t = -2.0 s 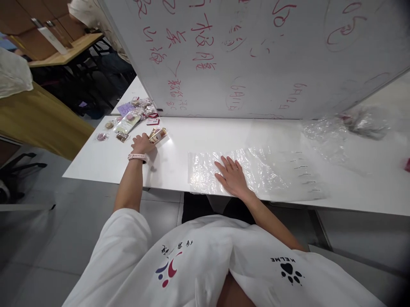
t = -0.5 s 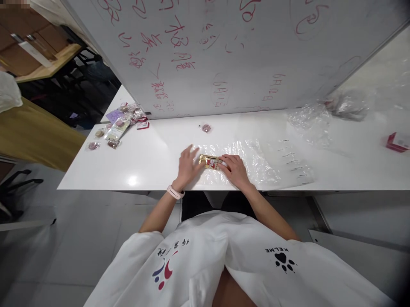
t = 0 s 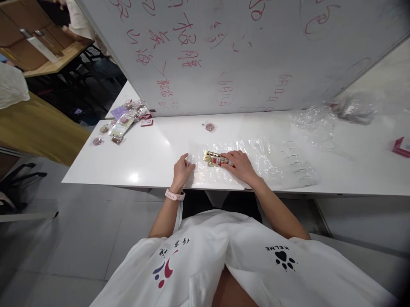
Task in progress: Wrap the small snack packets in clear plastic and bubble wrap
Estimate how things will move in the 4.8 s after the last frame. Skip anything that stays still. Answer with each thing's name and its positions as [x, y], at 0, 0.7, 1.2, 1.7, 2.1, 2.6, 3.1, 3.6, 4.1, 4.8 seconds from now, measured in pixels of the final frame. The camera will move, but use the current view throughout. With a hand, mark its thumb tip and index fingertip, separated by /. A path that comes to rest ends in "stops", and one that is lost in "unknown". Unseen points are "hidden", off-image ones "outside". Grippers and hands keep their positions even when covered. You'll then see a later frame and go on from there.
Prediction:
gold snack stick packets: [217, 159] [217, 159] [216, 160] [219, 160] [225, 161] [224, 160] stops
clear plastic sheet: [232, 164] [230, 162] [233, 161] [236, 160] [239, 161] [228, 160] [224, 161] [222, 158] stops
left hand: [194, 165]/[189, 153] [192, 163]/[186, 168] [216, 171]/[202, 156] [221, 175]/[227, 160] [219, 176]/[230, 166] [219, 177]/[229, 168] [221, 188]/[224, 169] [220, 189]/[225, 175] [221, 188]/[224, 167] [216, 157]/[219, 157]
right hand: [222, 163]/[220, 155] [222, 162]/[216, 154] [219, 164]/[213, 158] [223, 165]/[216, 156] [259, 155]/[263, 148] [237, 163]/[241, 168] [224, 187]/[217, 165] [242, 183]/[230, 176] [236, 166]/[233, 168] [233, 161]/[226, 161]

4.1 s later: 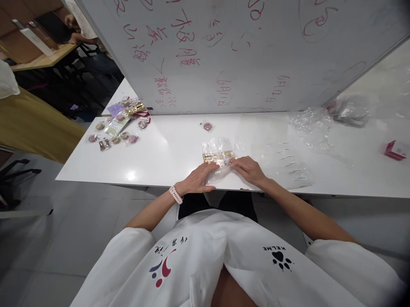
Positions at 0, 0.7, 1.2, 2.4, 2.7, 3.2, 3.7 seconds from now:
gold snack stick packets: [218, 159] [220, 158] [219, 157] [207, 145] [233, 143] outside [386, 119]
clear plastic sheet: [218, 157] [219, 155] [219, 154] [207, 145] [233, 143] outside [386, 119]
left hand: [217, 188]/[220, 167] [213, 157]/[216, 157] [218, 159]/[214, 157] [211, 140]/[208, 144] [237, 143]/[234, 147] [224, 171]/[223, 158] [218, 174]/[221, 160]
right hand: [233, 166]/[229, 168] [230, 161]/[223, 161] [227, 153]/[225, 156] [213, 149]/[209, 144] [243, 162]/[235, 153] [402, 142]/outside [372, 138]/[381, 131]

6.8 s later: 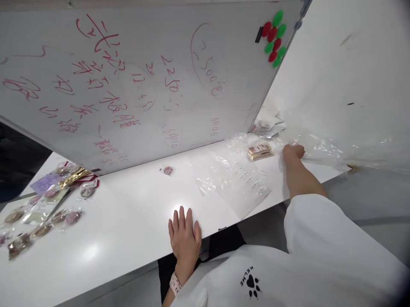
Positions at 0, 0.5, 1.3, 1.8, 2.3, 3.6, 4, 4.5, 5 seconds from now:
bunch of clear plastic wrap: hidden [355, 171] [201, 177] [219, 170] [239, 162] [233, 159] [234, 174] stops
clear plastic sheet: hidden hidden hidden hidden hidden [206, 193] [145, 239] [158, 243] [178, 217]
left hand: [194, 222]/[191, 209] [195, 222]/[191, 208] [169, 219]/[163, 207] [178, 188]/[184, 178] [138, 208]/[137, 199] [107, 220]/[103, 208] [139, 213]/[141, 204] [120, 241]/[118, 228] [161, 202]/[152, 192]

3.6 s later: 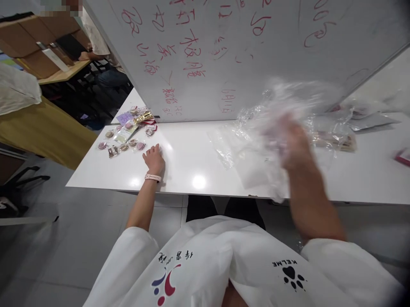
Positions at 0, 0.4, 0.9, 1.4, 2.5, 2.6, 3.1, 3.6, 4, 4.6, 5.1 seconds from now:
round pink snack packet: [154, 155] [154, 155] [154, 155] [154, 155] [147, 150] [150, 152] [171, 159] [201, 171] [201, 164] stops
round pink snack packet: [140, 146] [140, 146] [140, 146] [140, 146] hidden hidden hidden [213, 172] [214, 165] stops
bunch of clear plastic wrap: [298, 132] [292, 151] stops
clear plastic sheet: [275, 141] [203, 166] [205, 176] [219, 169] [196, 170] [196, 170] [196, 170] [196, 170] [217, 168] [210, 158] [207, 156]
left hand: [162, 154]/[160, 145] [191, 153]/[191, 149] [173, 169]/[171, 160] [202, 155]/[195, 146] [153, 150]/[151, 145] [153, 150]/[148, 144] [151, 147]/[151, 147] [218, 177]/[217, 166] [195, 142]/[191, 135] [195, 181]/[194, 161] [181, 161]/[179, 167]
right hand: [259, 119]/[251, 131] [207, 156]/[210, 137] [233, 171]/[235, 156] [252, 161]/[252, 156] [206, 186]/[199, 178] [208, 186]/[201, 179] [201, 187]/[194, 179] [230, 183]/[224, 179] [228, 149]/[230, 141] [228, 181]/[222, 164] [229, 158]/[231, 161]

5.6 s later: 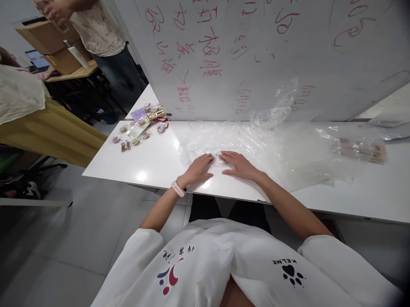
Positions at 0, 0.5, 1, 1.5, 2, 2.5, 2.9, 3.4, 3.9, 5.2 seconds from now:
round pink snack packet: [210, 159] [213, 170] [213, 165] [210, 160] hidden hidden hidden hidden hidden hidden
round pink snack packet: [222, 159] [226, 170] [226, 166] [225, 168] [225, 169] [224, 170] [218, 171] [215, 165] [218, 164] hidden
clear plastic sheet: [217, 152] [218, 160] [219, 156] [212, 155] [217, 162] [222, 164] [215, 163] [214, 162] [216, 162] hidden
left hand: [213, 172]/[215, 160] [207, 162]/[203, 166] [210, 161]/[210, 162] [201, 159]/[199, 156] [210, 164]/[211, 159] [219, 171]/[221, 164] [213, 176]/[216, 165] [208, 161]/[203, 155] [215, 166]/[214, 155] [212, 176]/[213, 166]
right hand: [222, 170]/[218, 157] [227, 162]/[229, 161] [230, 159]/[226, 161] [213, 166]/[208, 158] [212, 176]/[208, 170] [233, 169]/[230, 166] [218, 176]/[213, 166] [219, 162]/[218, 160] [215, 170]/[211, 154] [389, 124]/[403, 123]

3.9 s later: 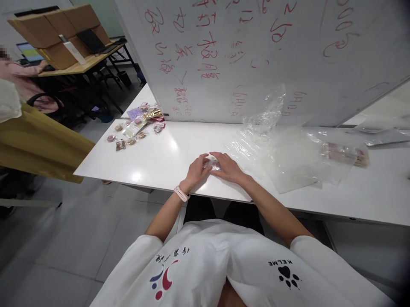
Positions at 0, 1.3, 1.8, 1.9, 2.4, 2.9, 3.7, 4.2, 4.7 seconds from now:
clear plastic sheet: [212, 162] hidden [367, 122] [367, 122] [367, 122] [367, 122] [367, 122] [367, 122] hidden
clear plastic sheet: hidden [302, 162] [302, 162] [298, 162] [371, 169] [198, 178] [233, 179] [218, 175] [216, 169]
left hand: [210, 167]/[209, 155] [207, 176]/[208, 166] [208, 176]/[211, 168] [208, 176]/[211, 170] [211, 174]/[210, 169] [177, 160]/[197, 156] [182, 142]/[205, 139] [183, 148]/[181, 150] [164, 134]/[163, 133]
right hand: [210, 170]/[207, 155] [372, 130]/[385, 129] [321, 151]/[329, 143] [294, 170]/[304, 162] [380, 158]/[366, 160] [229, 175]/[228, 178] [262, 168]/[265, 170] [258, 170]/[249, 171] [221, 174]/[217, 167]

